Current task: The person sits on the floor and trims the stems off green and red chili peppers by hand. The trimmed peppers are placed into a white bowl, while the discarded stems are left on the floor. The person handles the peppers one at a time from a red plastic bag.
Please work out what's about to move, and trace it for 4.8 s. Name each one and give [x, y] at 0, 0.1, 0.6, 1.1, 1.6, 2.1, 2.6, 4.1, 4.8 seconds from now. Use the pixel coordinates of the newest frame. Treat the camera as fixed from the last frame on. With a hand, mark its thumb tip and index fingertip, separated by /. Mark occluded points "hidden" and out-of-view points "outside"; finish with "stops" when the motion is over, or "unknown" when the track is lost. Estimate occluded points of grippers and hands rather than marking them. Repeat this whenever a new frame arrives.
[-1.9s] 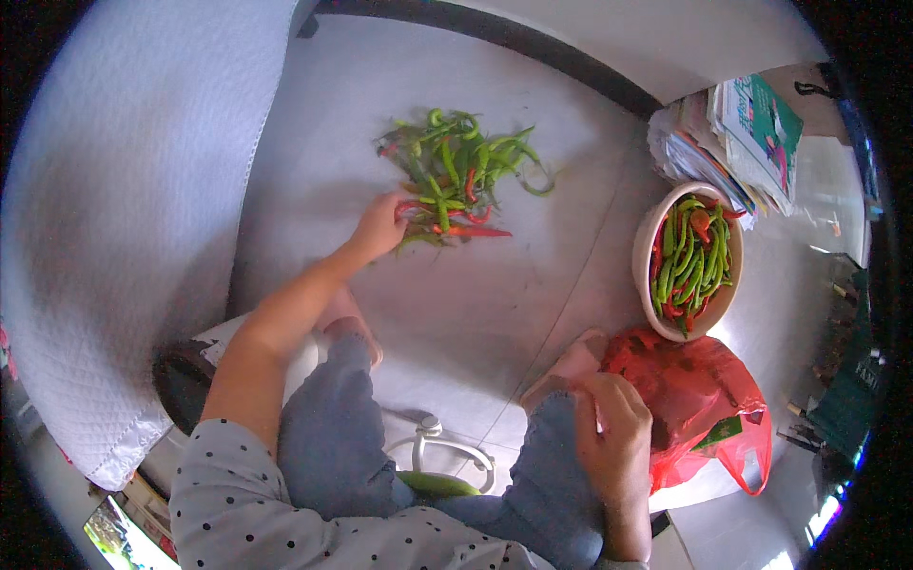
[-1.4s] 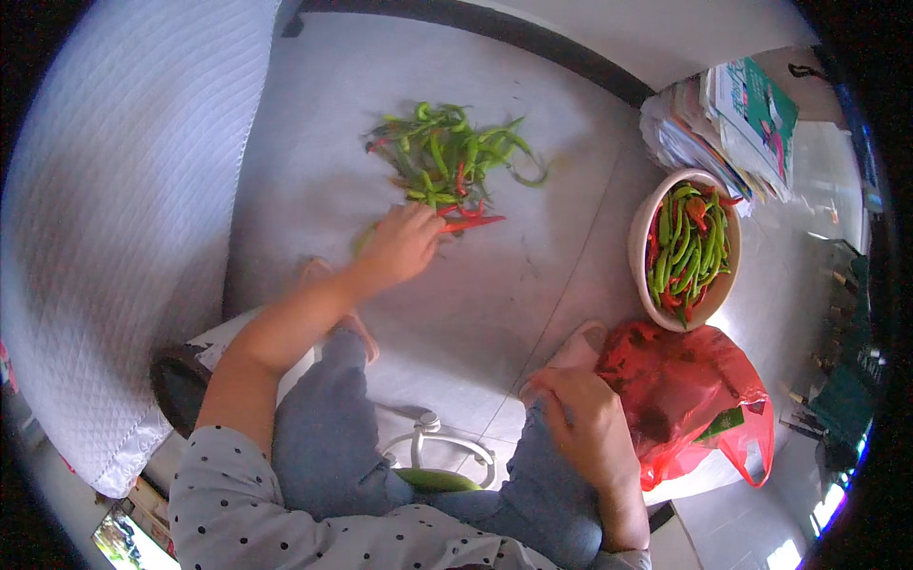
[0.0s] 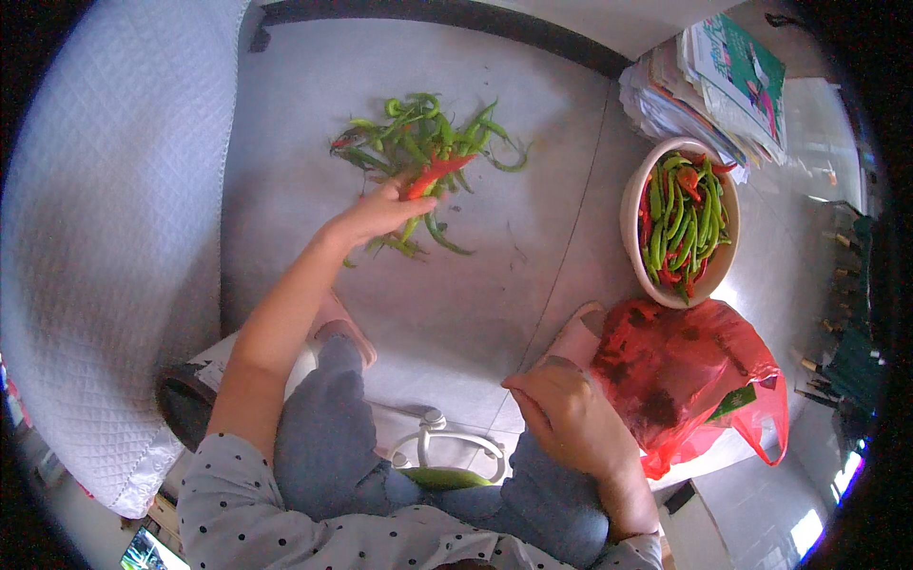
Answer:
bunch of red and green chili peppers: [425, 188] [415, 182] [430, 227] [435, 248] [425, 261] [430, 286] [418, 291] [431, 270] [412, 193]
left hand: [434, 202]/[440, 183] [424, 196]/[428, 178] [450, 248]/[452, 227] [446, 279]/[453, 247] [435, 294]/[443, 277] [445, 308]/[454, 291] [421, 323]/[435, 309] [451, 278]/[464, 292] [439, 201]/[447, 179]
right hand: [524, 397]/[519, 387] [521, 395]/[516, 384] [491, 245]/[492, 235] [485, 296]/[476, 300] [525, 242]/[500, 241] [482, 304]/[476, 285] [515, 296]/[498, 309] [476, 259]/[472, 256] [465, 272]/[477, 264]

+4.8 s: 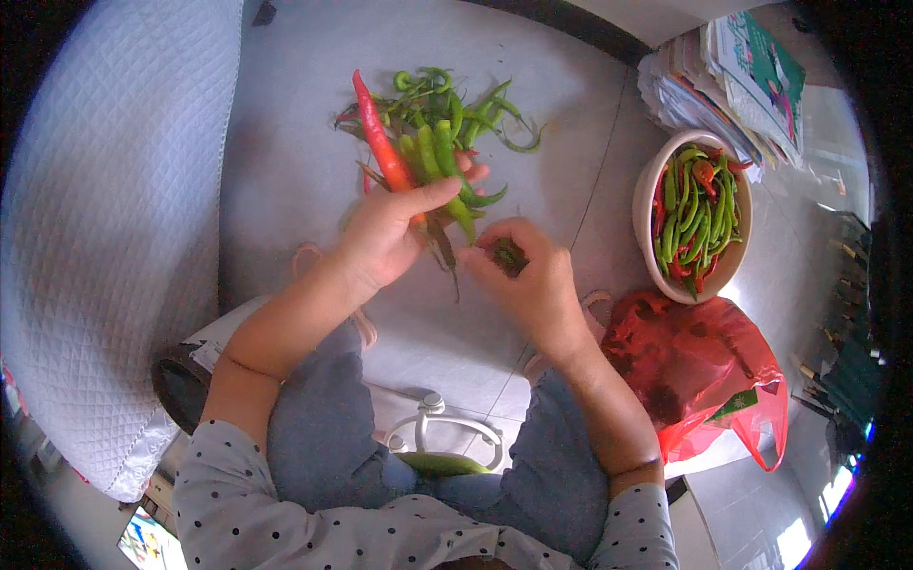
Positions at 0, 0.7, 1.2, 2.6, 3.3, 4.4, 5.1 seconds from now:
bunch of red and green chili peppers: [422, 168] [412, 162] [409, 156] [430, 158] [435, 165] [438, 170] [449, 191]
left hand: [451, 178]/[460, 156] [416, 143]/[437, 135] [409, 133]/[431, 130] [435, 136]/[451, 136] [439, 144]/[465, 144] [468, 176]/[469, 147] [442, 229]/[487, 159]
right hand: [475, 254]/[488, 246] [474, 246]/[466, 253] [473, 235]/[459, 250] [460, 241]/[458, 249] [495, 219]/[496, 242] [494, 285]/[476, 279] [734, 424]/[750, 410]

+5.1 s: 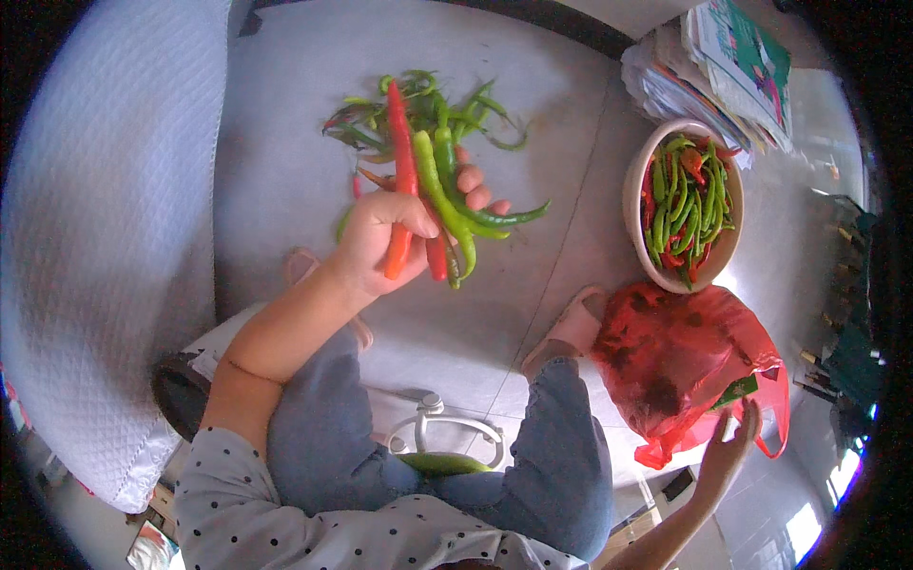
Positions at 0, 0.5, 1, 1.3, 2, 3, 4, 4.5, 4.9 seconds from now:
bunch of red and green chili peppers: [431, 191] [471, 201] [624, 224] [703, 250] hidden hidden hidden hidden hidden
small bunch of curved red and green chilies: hidden hidden hidden hidden hidden [361, 207] [392, 231] [281, 192] [118, 308]
left hand: [425, 228]/[467, 157] [489, 221]/[507, 167] [641, 236]/[643, 226] [717, 270]/[719, 266] [599, 231]/[600, 234] [353, 212]/[353, 198] [383, 236]/[383, 217] [305, 195]/[304, 195] [130, 300]/[161, 284]
right hand: [734, 411]/[750, 397] [505, 297]/[528, 274] [598, 407]/[615, 385] [703, 335]/[715, 324] [722, 427]/[724, 426] [568, 404]/[562, 391] [554, 412]/[542, 393] [594, 488]/[592, 476] outside

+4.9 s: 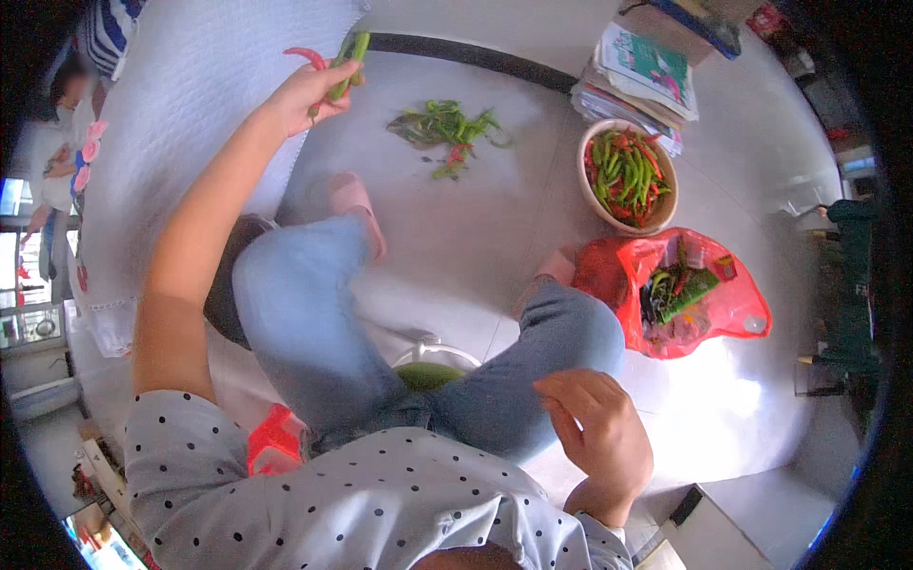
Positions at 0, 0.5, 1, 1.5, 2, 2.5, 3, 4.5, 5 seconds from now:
small bunch of curved red and green chilies: [335, 71] [447, 138] [434, 150] [424, 170] [428, 182] [427, 174] [423, 159] [436, 149] [427, 131]
left hand: [356, 64]/[358, 76] [475, 140]/[474, 141] [446, 143]/[453, 150] [435, 190]/[442, 198] [436, 202]/[449, 206] [450, 195]/[454, 196] [453, 180]/[459, 184] [445, 138]/[449, 128] [429, 121]/[437, 109]
right hand: [555, 399]/[551, 386] [568, 183]/[570, 160] [481, 177]/[485, 166] [466, 199]/[460, 204] [488, 182]/[481, 183] [472, 202]/[476, 202] [494, 156]/[480, 159] [444, 194]/[450, 191] [529, 153]/[534, 156]

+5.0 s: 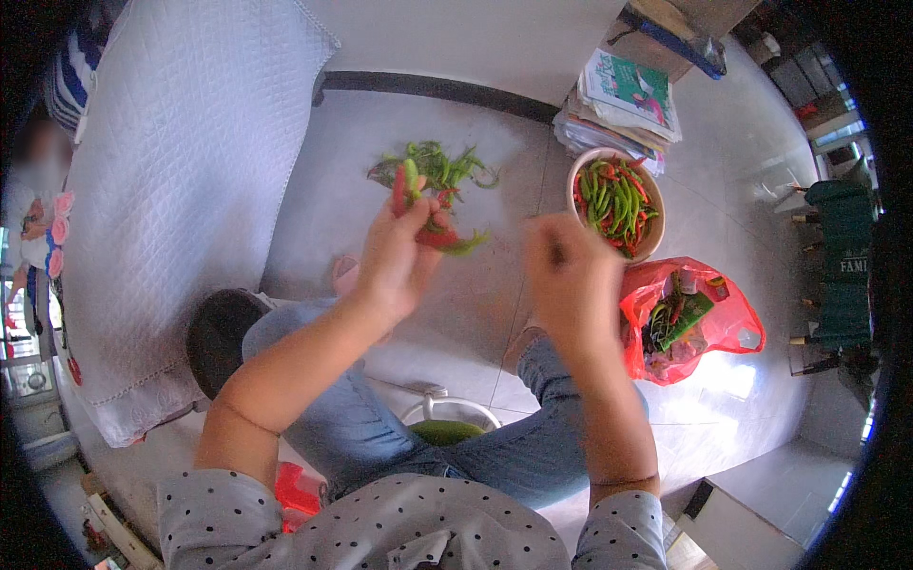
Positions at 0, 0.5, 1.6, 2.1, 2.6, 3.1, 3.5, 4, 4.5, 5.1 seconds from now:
small bunch of curved red and green chilies: [424, 211] [485, 213] hidden hidden hidden hidden hidden hidden hidden hidden
small bunch of green and red chilies: [438, 205] [438, 205] [438, 205] [444, 202] [451, 200] [477, 179] [477, 179] [471, 201] [476, 187] [473, 181]
small red chili pepper: hidden hidden hidden hidden hidden [483, 213] [482, 207] [521, 191] [712, 312] hidden
left hand: [427, 201]/[432, 182] [481, 216]/[503, 188] [392, 236]/[389, 233] [445, 220]/[436, 202] [447, 218]/[443, 209] [451, 212]/[469, 192] [456, 219]/[472, 196] [458, 232]/[463, 219] [457, 202]/[466, 200] [474, 203]/[478, 204]
right hand: [541, 239]/[544, 240] [678, 331]/[690, 311] [562, 283]/[560, 271] [524, 273]/[521, 263] [524, 273]/[520, 265] [501, 217]/[497, 208] [491, 219]/[491, 204] [542, 195]/[532, 191] [723, 311]/[722, 308] [492, 213]/[496, 202]

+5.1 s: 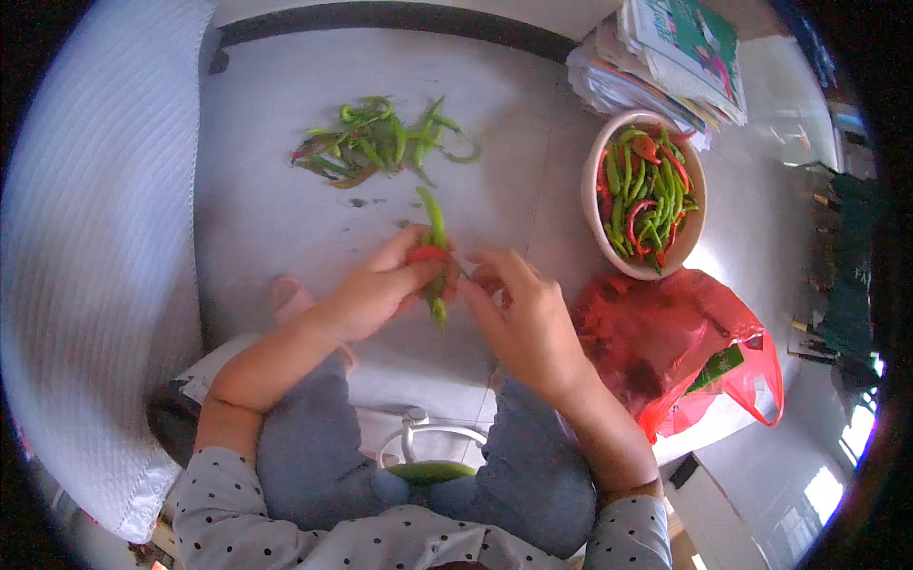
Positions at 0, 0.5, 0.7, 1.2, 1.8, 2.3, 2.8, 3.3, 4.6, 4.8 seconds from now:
small bunch of green and red chilies: [434, 256] [417, 279] [420, 275] [416, 241] [421, 264] [394, 226] [399, 201] [639, 205] hidden hidden
left hand: [441, 259]/[450, 248] [435, 251]/[439, 269] [409, 230]/[420, 251] [401, 204]/[423, 214] [407, 205]/[427, 224] [367, 177]/[391, 186] [378, 159]/[394, 169] [659, 192]/[654, 195] [427, 131]/[427, 119] [418, 132]/[413, 116]
right hand: [473, 292]/[481, 264] [460, 279]/[458, 269] [484, 264]/[470, 257] [451, 262]/[457, 245] [456, 278]/[452, 269] [430, 286]/[420, 297] [471, 335]/[455, 337] [703, 399]/[722, 380] [590, 399]/[583, 390] [588, 399]/[581, 388]

